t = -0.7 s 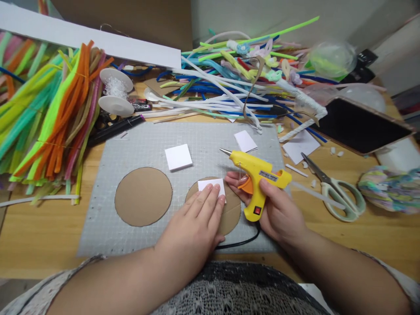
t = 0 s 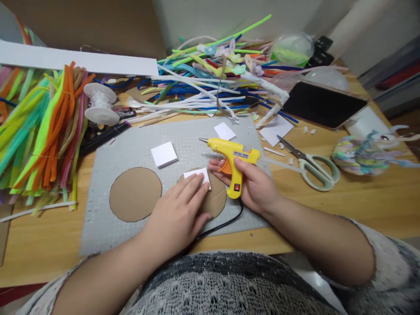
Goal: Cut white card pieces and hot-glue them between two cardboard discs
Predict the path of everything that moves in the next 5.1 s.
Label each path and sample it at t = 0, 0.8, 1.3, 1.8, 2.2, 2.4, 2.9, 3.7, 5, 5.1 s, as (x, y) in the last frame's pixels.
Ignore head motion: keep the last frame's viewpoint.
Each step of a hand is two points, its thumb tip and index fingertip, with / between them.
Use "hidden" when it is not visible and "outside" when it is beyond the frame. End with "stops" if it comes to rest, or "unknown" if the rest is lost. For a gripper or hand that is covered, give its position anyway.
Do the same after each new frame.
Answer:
yellow hot glue gun: (234, 155) (239, 157) (254, 155) (247, 190) (238, 184) (246, 177) (245, 183) (238, 174) (236, 174) (241, 175)
white card square stack: (164, 154) (164, 154) (167, 154) (187, 176) (190, 178) (186, 174) (177, 166) (178, 168) (172, 163) (169, 162)
left hand: (209, 213)/(209, 185) (203, 201)/(210, 188) (172, 163)/(171, 148) (179, 184)/(193, 160) (183, 189)/(193, 164) (178, 186)/(188, 160) (171, 181)/(172, 154) (173, 184)/(171, 154) (168, 180)/(163, 150) (164, 178)/(161, 148)
right hand: (233, 158)/(222, 158) (235, 156)/(224, 159) (254, 153)/(234, 162) (245, 195)/(223, 192) (233, 191)/(228, 198) (237, 184)/(233, 187) (238, 192)/(228, 186) (231, 180)/(233, 189) (228, 179)/(230, 184) (234, 184)/(228, 184)

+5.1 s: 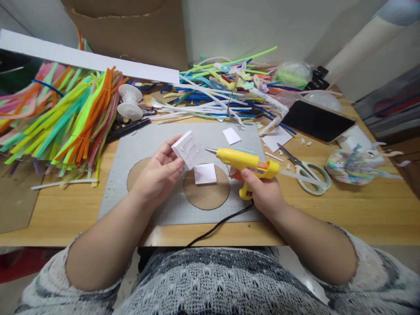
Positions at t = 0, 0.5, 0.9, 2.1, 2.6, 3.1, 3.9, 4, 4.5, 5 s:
yellow hot glue gun: (245, 162) (237, 174) (241, 165) (248, 149) (248, 148) (248, 148) (238, 151) stops
white card square stack: (188, 150) (188, 151) (188, 150) (213, 196) (213, 194) (213, 193) (208, 193) stops
left hand: (185, 159)/(184, 137) (187, 160)/(186, 138) (185, 160)/(185, 138) (210, 207)/(211, 198) (210, 204)/(211, 196) (211, 205)/(211, 194) (199, 202)/(199, 173) (199, 203)/(201, 174) (199, 205)/(204, 178) (193, 191)/(201, 175)
right hand: (239, 171)/(233, 174) (231, 183)/(224, 183) (235, 171)/(232, 178) (242, 160)/(239, 157) (241, 160)/(238, 158) (241, 160)/(237, 157) (215, 204)/(206, 179) (213, 207)/(201, 179) (216, 204)/(203, 180) (219, 197)/(205, 179)

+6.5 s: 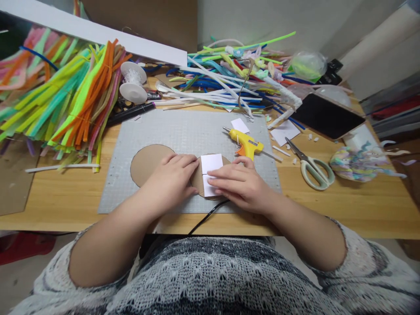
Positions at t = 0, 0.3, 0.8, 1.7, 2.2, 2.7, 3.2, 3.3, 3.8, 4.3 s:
yellow hot glue gun: (246, 142) (246, 142) (246, 142) (245, 142) (251, 135) (133, 117) (161, 119) stops
brown cardboard disc: (211, 176) (211, 176) (211, 176) (211, 176) (211, 176) (211, 176) (211, 176) (211, 176) (222, 173) (216, 144)
white card square stack: (211, 186) (211, 185) (211, 185) (214, 184) (214, 184) (214, 184) (214, 184) (214, 184) (223, 186) (218, 156)
white card square stack: (211, 164) (211, 163) (211, 164) (212, 164) (212, 164) (212, 164) (212, 164) (212, 164) (225, 163) (220, 146)
left hand: (197, 186)/(202, 164) (197, 186)/(202, 163) (197, 185)/(203, 164) (204, 171)/(210, 160) (250, 200)/(244, 171) (139, 145)/(138, 148) (183, 160)/(179, 142) (195, 179)/(192, 158) (205, 173)/(201, 162) (207, 154)/(203, 137)
right hand: (217, 189)/(207, 182) (212, 186)/(203, 170) (212, 186)/(203, 172) (241, 161)/(239, 156) (243, 170)/(237, 160) (225, 175)/(212, 170) (230, 166)/(229, 146) (237, 166)/(234, 150) (242, 161)/(237, 154) (237, 148)/(235, 143)

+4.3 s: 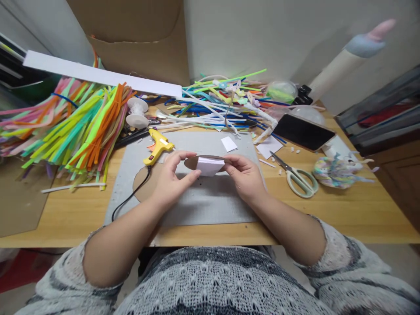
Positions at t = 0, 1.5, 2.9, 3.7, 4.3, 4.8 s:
brown cardboard disc: (207, 162) (209, 183) (206, 174) (204, 172) (206, 172) (206, 174)
white card square stack: (209, 171) (207, 200) (208, 182) (214, 174) (218, 176) (218, 177)
white card square stack: (210, 164) (212, 181) (204, 161) (191, 178) (194, 178) (195, 179)
left hand: (199, 171)/(195, 157) (209, 182)/(204, 180) (203, 180)/(200, 162) (199, 176)/(197, 165) (197, 178)/(200, 171) (198, 179)/(199, 175)
right hand: (222, 165)/(221, 161) (217, 180)/(212, 178) (214, 177)/(212, 161) (215, 178)/(209, 168) (218, 177)/(211, 170) (218, 177)/(212, 172)

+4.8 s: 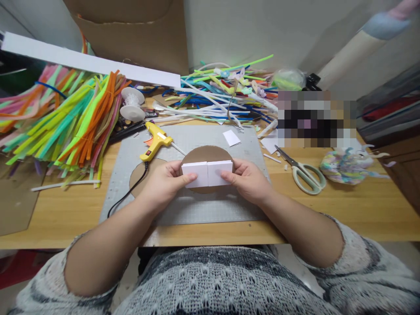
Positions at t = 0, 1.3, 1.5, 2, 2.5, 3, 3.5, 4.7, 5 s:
brown cardboard disc: (207, 170) (204, 169) (204, 169) (205, 163) (201, 166) (199, 166) (206, 172) (208, 177) (210, 186)
white card square stack: (220, 173) (216, 167) (216, 168) (219, 169) (215, 172) (214, 171) (219, 180) (209, 192) (218, 196)
white card square stack: (195, 175) (193, 167) (193, 167) (194, 168) (191, 171) (189, 168) (194, 179) (209, 170) (206, 173)
left hand: (199, 176)/(199, 171) (197, 166)/(200, 163) (196, 167)/(199, 163) (193, 167)/(198, 158) (185, 160)/(195, 158) (196, 171)/(197, 160) (205, 184)/(201, 171) (209, 182)/(207, 174) (205, 174)/(204, 168)
right hand: (220, 174)/(214, 167) (220, 169)/(211, 164) (220, 172)/(211, 165) (224, 170)/(216, 162) (222, 171)/(214, 168) (219, 172)/(212, 161) (214, 185)/(210, 174) (211, 181)/(208, 173) (216, 175)/(211, 167)

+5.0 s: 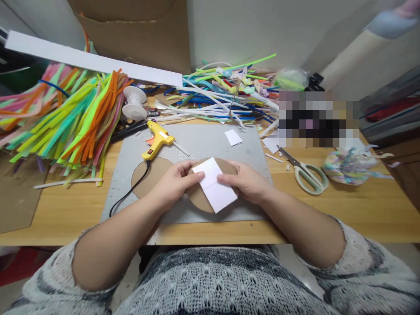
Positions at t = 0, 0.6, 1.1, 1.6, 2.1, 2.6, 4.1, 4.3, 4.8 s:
yellow hot glue gun: (159, 136) (159, 136) (159, 136) (159, 136) (159, 136) (159, 136) (255, 149) (252, 149) (231, 166)
brown cardboard disc: (212, 186) (212, 172) (213, 173) (213, 172) (213, 176) (213, 176) (213, 169) (204, 164) (202, 152)
white card square stack: (220, 195) (222, 167) (222, 168) (222, 168) (221, 171) hidden (224, 167) (216, 161) (214, 148)
white card square stack: (208, 172) (205, 168) (205, 168) (206, 169) (202, 174) (202, 174) (204, 168) (196, 159) (193, 151)
left hand: (208, 173)/(206, 167) (205, 180)/(205, 161) (207, 177)/(207, 162) (208, 177)/(208, 162) (194, 162)/(191, 144) unknown
right hand: (218, 175)/(213, 167) (218, 181)/(215, 154) (220, 178)/(213, 165) (219, 178)/(213, 165) (208, 157)/(207, 133) (187, 157)/(195, 134) (242, 162)/(239, 156) (237, 163)/(235, 156) (224, 177)/(218, 174)

